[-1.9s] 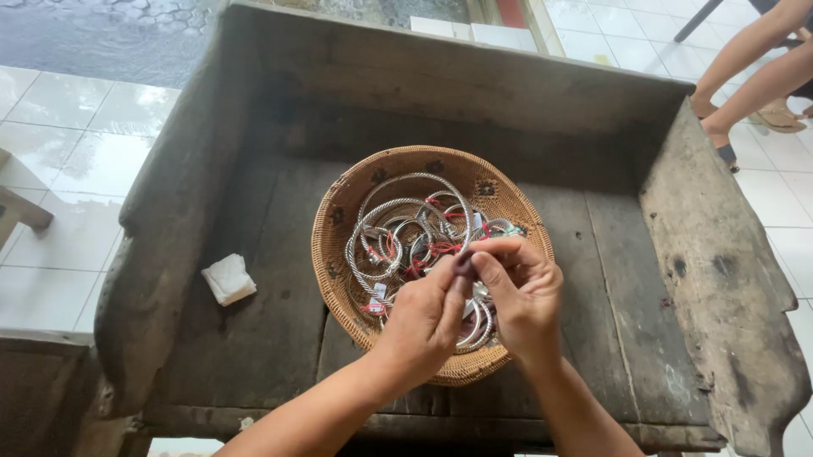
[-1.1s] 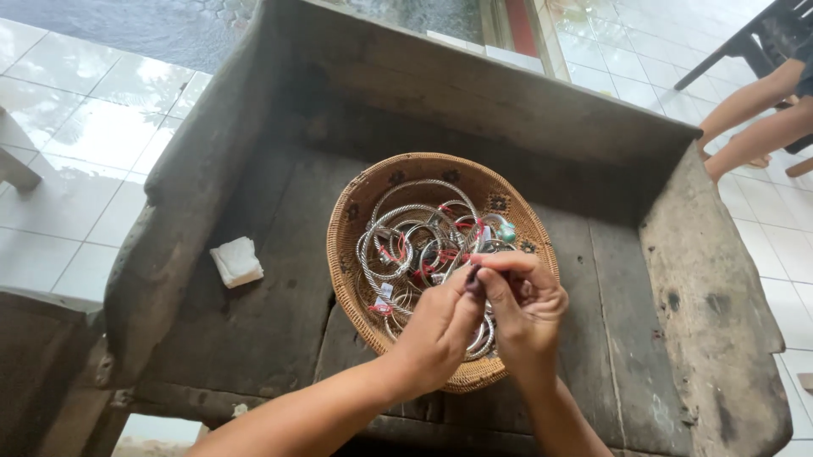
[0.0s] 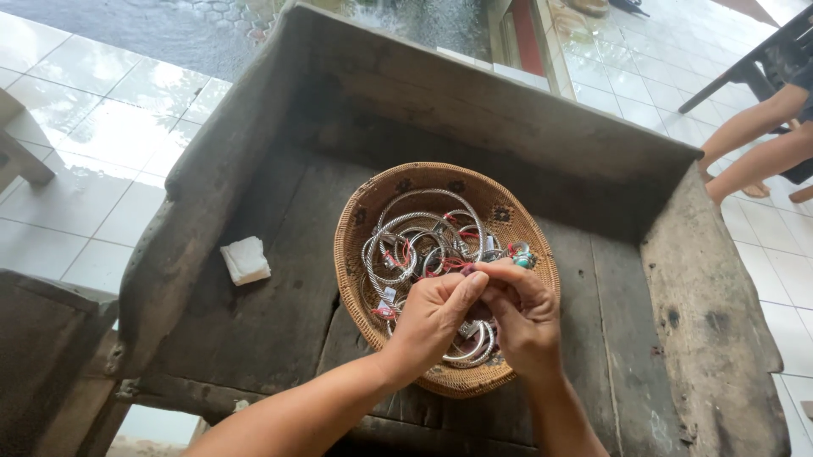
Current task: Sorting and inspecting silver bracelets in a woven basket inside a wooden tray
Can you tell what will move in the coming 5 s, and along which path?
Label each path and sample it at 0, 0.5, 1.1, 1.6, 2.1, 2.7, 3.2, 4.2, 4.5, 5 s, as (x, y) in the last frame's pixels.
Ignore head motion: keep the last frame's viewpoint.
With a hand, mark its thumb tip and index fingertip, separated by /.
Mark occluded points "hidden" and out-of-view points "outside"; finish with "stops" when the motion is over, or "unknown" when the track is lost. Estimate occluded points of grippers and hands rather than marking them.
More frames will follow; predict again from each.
twisted silver open bangle with turquoise ends: (493, 258) (508, 260) (497, 258) (494, 251) (481, 242) (454, 229) (456, 222) (455, 235) (460, 240) (465, 238)
small purple polishing cloth: (478, 277) (506, 292) (484, 285) (479, 270) (492, 283) (498, 273) (514, 289) (508, 289) (509, 287) (513, 278)
left hand: (481, 281)/(482, 312) (484, 291)/(474, 323) (481, 295)/(486, 315) (475, 286)/(467, 312) (466, 279)/(461, 310) (497, 308)/(504, 312) (501, 309)/(485, 325) (492, 306)/(478, 327) (491, 305)/(475, 323) (487, 302)/(479, 319)
right hand: (485, 290)/(479, 270) (518, 278)/(515, 271) (494, 288)/(479, 284) (487, 288)/(479, 255) (507, 285)/(504, 273) (493, 283)/(498, 276) (517, 292)/(519, 276) (519, 263)/(495, 270) (514, 270)/(496, 269) (517, 277)/(496, 260)

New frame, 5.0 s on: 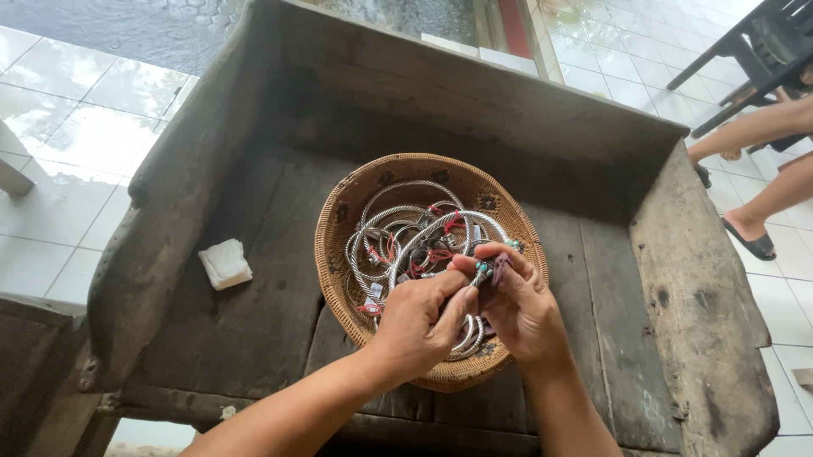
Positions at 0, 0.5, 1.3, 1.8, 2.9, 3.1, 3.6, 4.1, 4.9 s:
twisted silver open bangle with turquoise ends: (447, 231) (449, 225) (456, 228) (454, 237) (478, 243) (476, 239) (474, 239) (454, 234) (431, 226)
small purple polishing cloth: (498, 269) (456, 284) (479, 278) (488, 251) (476, 261) (466, 266) (457, 272) (467, 268) (463, 282)
left hand: (472, 295)/(464, 313) (449, 267)/(463, 300) (474, 293)/(492, 290) (474, 293)/(471, 310) (467, 285)/(459, 312) (463, 283)/(464, 301) (450, 279)/(451, 300) (489, 300)/(460, 279) (440, 264)/(446, 263)
right hand: (502, 268)/(480, 251) (461, 273)/(450, 260) (485, 260)/(481, 255) (502, 249)/(494, 232) (505, 268)/(489, 243) (481, 285)/(467, 262) (464, 290)/(465, 259) (480, 275)/(473, 254) (505, 265)/(485, 248)

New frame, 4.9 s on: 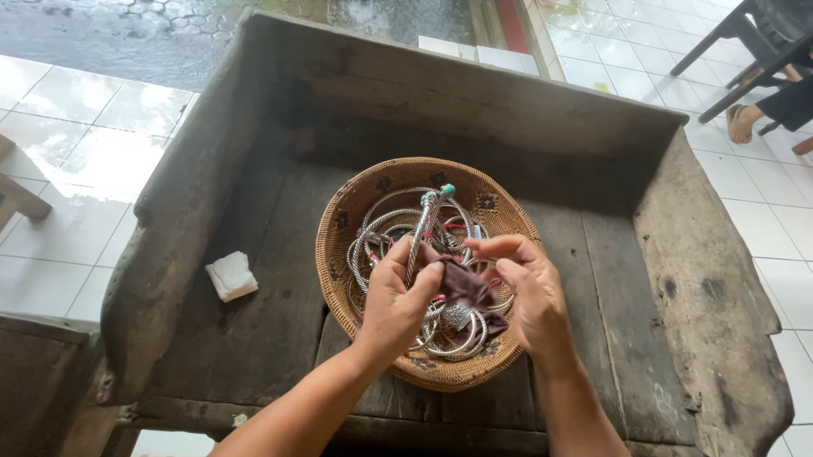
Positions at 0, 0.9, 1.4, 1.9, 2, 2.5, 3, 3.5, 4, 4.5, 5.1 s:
twisted silver open bangle with turquoise ends: (426, 228) (462, 235) (479, 233) (479, 236) (483, 237) (481, 241) (464, 258) (460, 258) (453, 241) (441, 242) (465, 233)
small purple polishing cloth: (460, 282) (487, 258) (463, 254) (462, 263) (462, 254) (451, 266) (523, 256) (474, 283) (508, 257) (475, 275) (458, 279)
left hand: (436, 266)/(442, 264) (449, 274)/(456, 301) (454, 273)/(443, 301) (449, 280)/(459, 300) (446, 279)/(468, 283) (444, 280)/(429, 311) (434, 283)/(421, 314) (445, 274)/(433, 305) (455, 289)/(441, 302) (463, 301)/(463, 305) (440, 277)/(439, 299)
right hand: (501, 263)/(481, 247) (505, 253)/(505, 239) (470, 261)/(470, 224) (468, 269)/(464, 234) (461, 286)/(445, 249) (463, 266)/(450, 237) (523, 254)/(513, 238) (479, 273)/(467, 265) (518, 261)/(509, 253) (474, 269)/(469, 262) (463, 274)/(461, 254)

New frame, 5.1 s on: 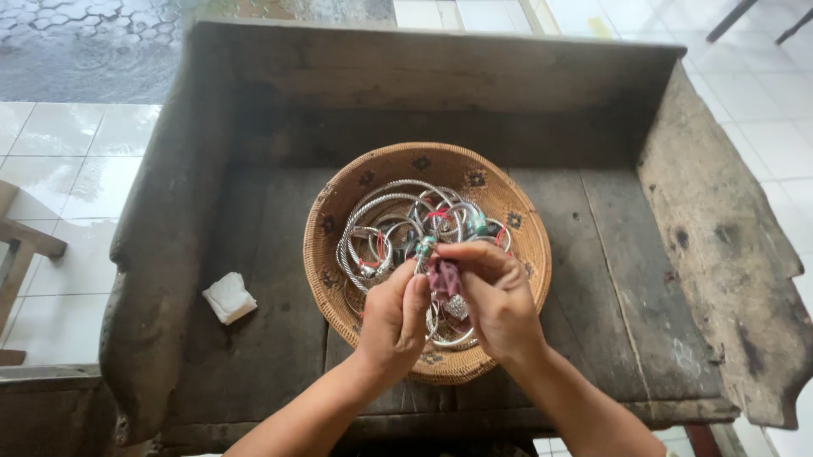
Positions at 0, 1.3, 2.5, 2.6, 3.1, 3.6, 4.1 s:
twisted silver open bangle with turquoise ends: (445, 228) (420, 252) (476, 252) (496, 244) (497, 224) (475, 247) (504, 220)
small purple polishing cloth: (445, 277) (457, 263) (457, 243) (443, 252) (418, 287) (458, 229) (415, 286)
left hand: (424, 279)/(428, 299) (389, 296)/(394, 331) (449, 411)/(441, 406) (464, 415)/(442, 405) (482, 397)/(463, 377) (467, 382)/(461, 387) (478, 381)/(458, 365)
right hand: (450, 270)/(444, 251) (466, 254)/(458, 242) (472, 241)/(477, 231) (463, 250)/(458, 243) (431, 283)/(420, 275) (472, 230)/(471, 223) (424, 282)/(421, 275)

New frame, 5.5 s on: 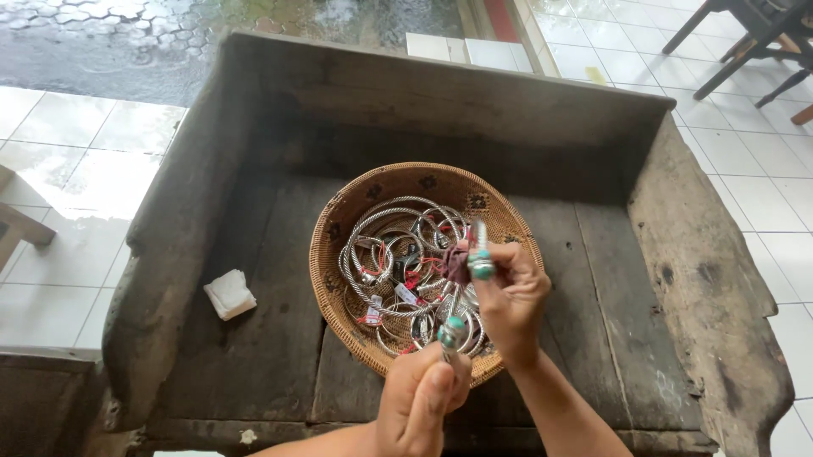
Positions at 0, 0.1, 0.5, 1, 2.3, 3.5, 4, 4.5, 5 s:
twisted silver open bangle with turquoise ends: (462, 282) (457, 280) (478, 285) (495, 236) (442, 255) (441, 241) (448, 256) (442, 240) (446, 249)
small purple polishing cloth: (457, 264) (465, 263) (472, 254) (410, 303) (462, 240) (451, 262) (491, 230) (461, 263) (465, 238)
left hand: (443, 371)/(447, 403) (438, 355)/(438, 390) (450, 382)/(455, 421) (475, 416)/(449, 387) (417, 313)/(411, 356) (398, 286)/(394, 317) (420, 280)/(409, 316) (407, 234)/(400, 276) (475, 260)/(479, 247)
right hand: (468, 260)/(471, 260) (482, 255)/(484, 252) (490, 255)/(494, 254) (425, 308)/(434, 299) (472, 245)/(470, 242) (457, 253)/(463, 252) (504, 220)/(501, 218) (467, 257)/(473, 254) (474, 231)/(478, 234)

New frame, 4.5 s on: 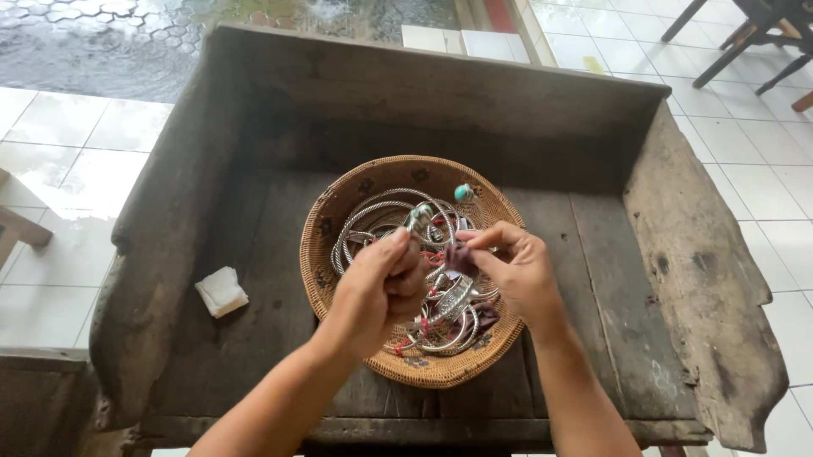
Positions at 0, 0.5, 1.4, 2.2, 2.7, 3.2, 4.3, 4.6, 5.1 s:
twisted silver open bangle with turquoise ends: (438, 235) (443, 244) (448, 261) (457, 268) (464, 270) (482, 296) (429, 264) (432, 267) (417, 256)
small purple polishing cloth: (459, 258) (463, 232) (432, 248) (451, 229) (474, 212) (458, 227) (465, 218) (466, 204) (434, 244)
left hand: (403, 230)/(396, 272) (472, 255)/(477, 241) (435, 277)/(453, 281) (442, 276)/(452, 284) (452, 284)/(470, 298) (473, 298)/(486, 309) (450, 273)/(461, 290) (454, 277)/(461, 297) (440, 266)/(450, 281)
right hand: (465, 251)/(471, 248) (471, 225)/(475, 229) (443, 246)/(444, 245) (462, 231)/(462, 227) (495, 221)/(498, 220) (469, 225)/(479, 218) (455, 225)/(472, 208) (458, 195)/(470, 184) (432, 241)/(431, 229)

